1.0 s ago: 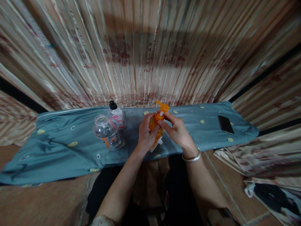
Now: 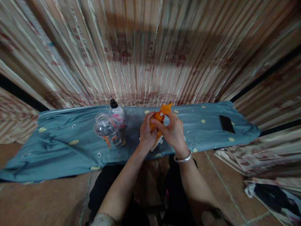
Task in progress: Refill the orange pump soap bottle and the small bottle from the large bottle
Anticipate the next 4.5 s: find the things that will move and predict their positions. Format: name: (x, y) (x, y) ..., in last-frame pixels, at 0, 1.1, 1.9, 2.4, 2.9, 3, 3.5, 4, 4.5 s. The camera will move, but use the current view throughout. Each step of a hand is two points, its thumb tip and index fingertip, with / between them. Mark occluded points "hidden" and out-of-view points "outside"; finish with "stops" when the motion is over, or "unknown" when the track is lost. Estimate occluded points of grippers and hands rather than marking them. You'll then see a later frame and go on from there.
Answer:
left hand: (159, 122)/(155, 114) (161, 123)/(156, 115) (161, 122)/(157, 114) (161, 123)/(156, 113) (158, 122)/(155, 114) (157, 122)/(155, 115) (165, 136)/(150, 114) (162, 137)/(152, 119) (162, 138)/(152, 119)

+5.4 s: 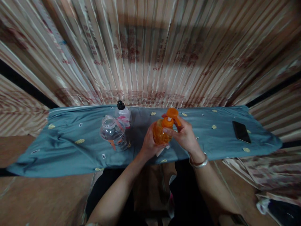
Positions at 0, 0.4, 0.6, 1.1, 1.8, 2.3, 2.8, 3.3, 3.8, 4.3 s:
orange pump head: (170, 117) (171, 117) (170, 118) (181, 112) (174, 118) stops
left hand: (169, 144)/(157, 123) (169, 144)/(157, 123) (170, 146)/(156, 122) (169, 145)/(157, 122) (168, 134)/(163, 116) (171, 131)/(168, 121) stops
right hand: (161, 128)/(162, 118) (162, 128)/(160, 120) (163, 129)/(161, 119) (170, 122)/(170, 114) (166, 127)/(163, 118) (169, 129)/(163, 122) (167, 127)/(163, 121) (166, 126)/(164, 118) stops

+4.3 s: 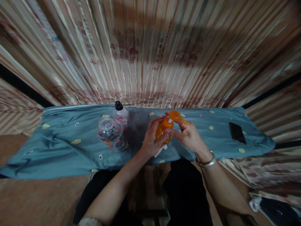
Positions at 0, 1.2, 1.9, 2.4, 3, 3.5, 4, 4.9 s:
left hand: (169, 132)/(166, 121) (171, 141)/(165, 121) stops

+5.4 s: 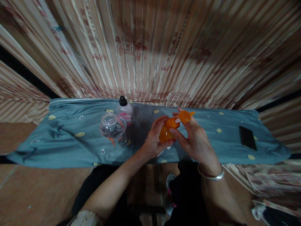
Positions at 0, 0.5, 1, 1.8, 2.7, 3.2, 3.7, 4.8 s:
left hand: (177, 144)/(171, 120) (178, 142)/(172, 120) (178, 142)/(172, 120) (178, 142)/(172, 121) (179, 130)/(172, 118) (178, 132)/(174, 119) stops
right hand: (169, 129)/(168, 117) (173, 128)/(170, 119) (172, 127)/(169, 123) (171, 127)/(171, 121) (167, 124)/(175, 119) (173, 128)/(170, 122) (172, 125)/(173, 122) (172, 124)/(175, 127)

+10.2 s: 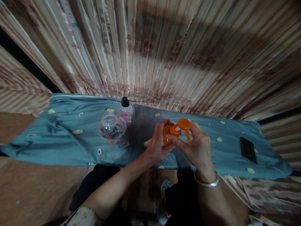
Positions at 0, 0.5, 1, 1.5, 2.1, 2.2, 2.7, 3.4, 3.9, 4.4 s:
orange pump head: (179, 127) (179, 127) (178, 128) (179, 128) (180, 127) (181, 127) (178, 125) (177, 118) (177, 119) (175, 120)
left hand: (179, 144)/(169, 121) (179, 143)/(169, 121) (178, 144)/(169, 121) (179, 142)/(169, 120) (177, 140)/(169, 120) (177, 140)/(169, 120) (177, 137)/(169, 119) (172, 148)/(160, 121) (171, 152)/(157, 122) (172, 150)/(158, 119)
right hand: (168, 133)/(174, 127) (171, 134)/(174, 127) (170, 135)/(174, 124) (170, 137)/(173, 124) (172, 134)/(172, 129) (173, 133)/(172, 130) (170, 130)/(171, 128) (179, 142)/(177, 131) (197, 157)/(195, 152) (189, 149)/(190, 144)

